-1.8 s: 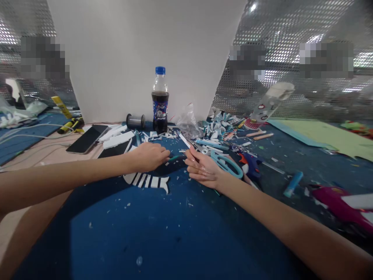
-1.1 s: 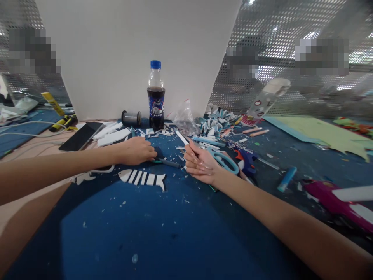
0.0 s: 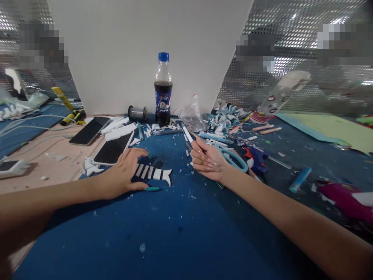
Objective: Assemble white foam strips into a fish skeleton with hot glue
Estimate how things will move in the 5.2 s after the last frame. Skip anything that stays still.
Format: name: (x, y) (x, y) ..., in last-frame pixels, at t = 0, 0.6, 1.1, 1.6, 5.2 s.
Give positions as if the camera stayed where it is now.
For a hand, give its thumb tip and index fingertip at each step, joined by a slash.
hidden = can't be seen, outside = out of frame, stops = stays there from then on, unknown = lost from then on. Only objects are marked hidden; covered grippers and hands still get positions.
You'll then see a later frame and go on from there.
white foam fish skeleton: (149, 173) (159, 163) (165, 146) (164, 140) (164, 140)
clear zip bag of small parts: (191, 116) (191, 116) (191, 116) (199, 115) (195, 120)
left hand: (148, 184)/(146, 158) (166, 168)/(162, 155) (172, 147)/(166, 136) (194, 110)/(194, 100) (193, 123)/(193, 119)
right hand: (194, 137)/(203, 152) (195, 137)/(204, 152) (196, 137)/(205, 151) (194, 139)/(184, 139) (195, 137)/(185, 138)

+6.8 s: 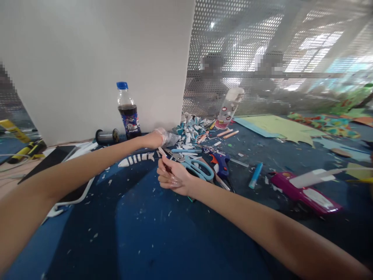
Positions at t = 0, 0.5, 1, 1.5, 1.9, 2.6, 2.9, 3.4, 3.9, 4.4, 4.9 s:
clear zip bag of small parts: (168, 138) (169, 130) (163, 131) (157, 133) stops
left hand: (169, 146)/(171, 140) (166, 133)/(169, 128) (158, 130)/(159, 125) (122, 178)/(123, 180) (126, 179)/(124, 182) (117, 173)/(118, 179) (120, 175)/(118, 180) (123, 177)/(117, 181) (124, 177)/(119, 181) (126, 181)/(123, 181) (125, 182)/(123, 183)
right hand: (158, 155)/(155, 165) (157, 156)/(149, 158) unknown

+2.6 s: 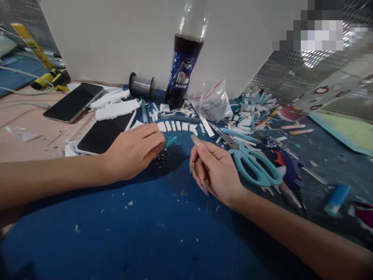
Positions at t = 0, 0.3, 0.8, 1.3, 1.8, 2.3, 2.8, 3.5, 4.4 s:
left hand: (163, 142)/(158, 148) (165, 145)/(158, 150) (167, 149)/(157, 150) (168, 149)/(159, 151) (173, 157)/(173, 157) stops
right hand: (196, 141)/(195, 162) (196, 142)/(194, 163) (196, 144)/(193, 163) (192, 148)/(187, 167) (191, 152)/(185, 173) (190, 153)/(186, 173) (188, 152)/(185, 174) (190, 151)/(187, 173) (186, 152)/(186, 175)

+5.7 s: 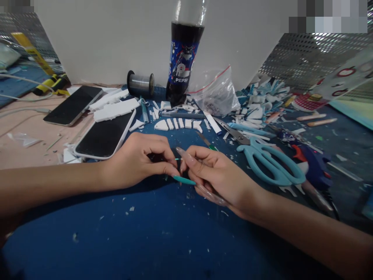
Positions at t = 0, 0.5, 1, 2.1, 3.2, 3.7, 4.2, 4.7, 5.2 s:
thin clear fishing line: (181, 159) hidden hidden hidden (183, 168) (183, 163) (181, 165) (181, 165) (181, 161)
left hand: (181, 172)/(174, 170) (179, 172)/(169, 167) (182, 172)/(166, 169) (182, 171)/(172, 169) (184, 178)/(168, 170) (182, 173)/(169, 168) stops
right hand: (180, 153)/(189, 171) (192, 145)/(197, 168) (188, 156)/(194, 180) (184, 161)/(199, 183) (182, 162)/(193, 185) (189, 153)/(199, 180) (187, 157)/(197, 181) (186, 156)/(196, 180) (176, 160)/(190, 184)

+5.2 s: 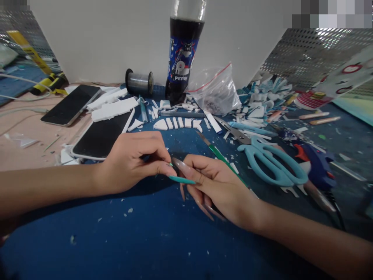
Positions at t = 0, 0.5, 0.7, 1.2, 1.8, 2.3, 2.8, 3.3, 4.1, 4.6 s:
thin clear fishing line: (180, 162) (180, 158) (181, 162) hidden hidden hidden hidden (186, 157) hidden hidden
left hand: (184, 173)/(166, 168) (183, 174)/(167, 169) (183, 177)/(166, 171) (172, 147)/(162, 162) (161, 140)/(162, 140) (177, 171)/(172, 170) (165, 143)/(160, 154) (167, 143)/(163, 158) (157, 157)/(156, 160) (159, 144)/(155, 155)
right hand: (174, 162)/(189, 185) (187, 153)/(193, 179) (188, 155)/(197, 180) (196, 145)/(203, 169) (197, 145)/(205, 167) (200, 142)/(207, 163) (203, 145)/(206, 172) (198, 155)/(199, 180) (196, 147)/(199, 174) (197, 145)/(201, 172)

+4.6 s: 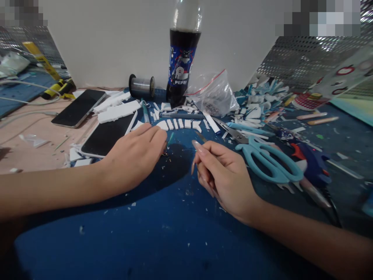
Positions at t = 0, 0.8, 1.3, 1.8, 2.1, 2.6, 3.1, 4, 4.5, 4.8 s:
thin clear fishing line: hidden (182, 161) (183, 160) (186, 156) (185, 156) (188, 155) (187, 156) stops
left hand: (160, 143)/(156, 153) (175, 149)/(169, 164) (176, 150)/(170, 166) (163, 144)/(154, 152) (168, 148)/(156, 153) (166, 148)/(159, 153) (176, 143)/(168, 157) (179, 149)/(168, 172) stops
right hand: (195, 143)/(199, 168) (192, 159)/(195, 181) (190, 160)/(193, 179) (195, 155)/(196, 176) (193, 155)/(196, 178) (194, 152)/(195, 175) (202, 151)/(201, 174) (196, 155)/(196, 179) (194, 157)/(192, 177) (195, 157)/(193, 177)

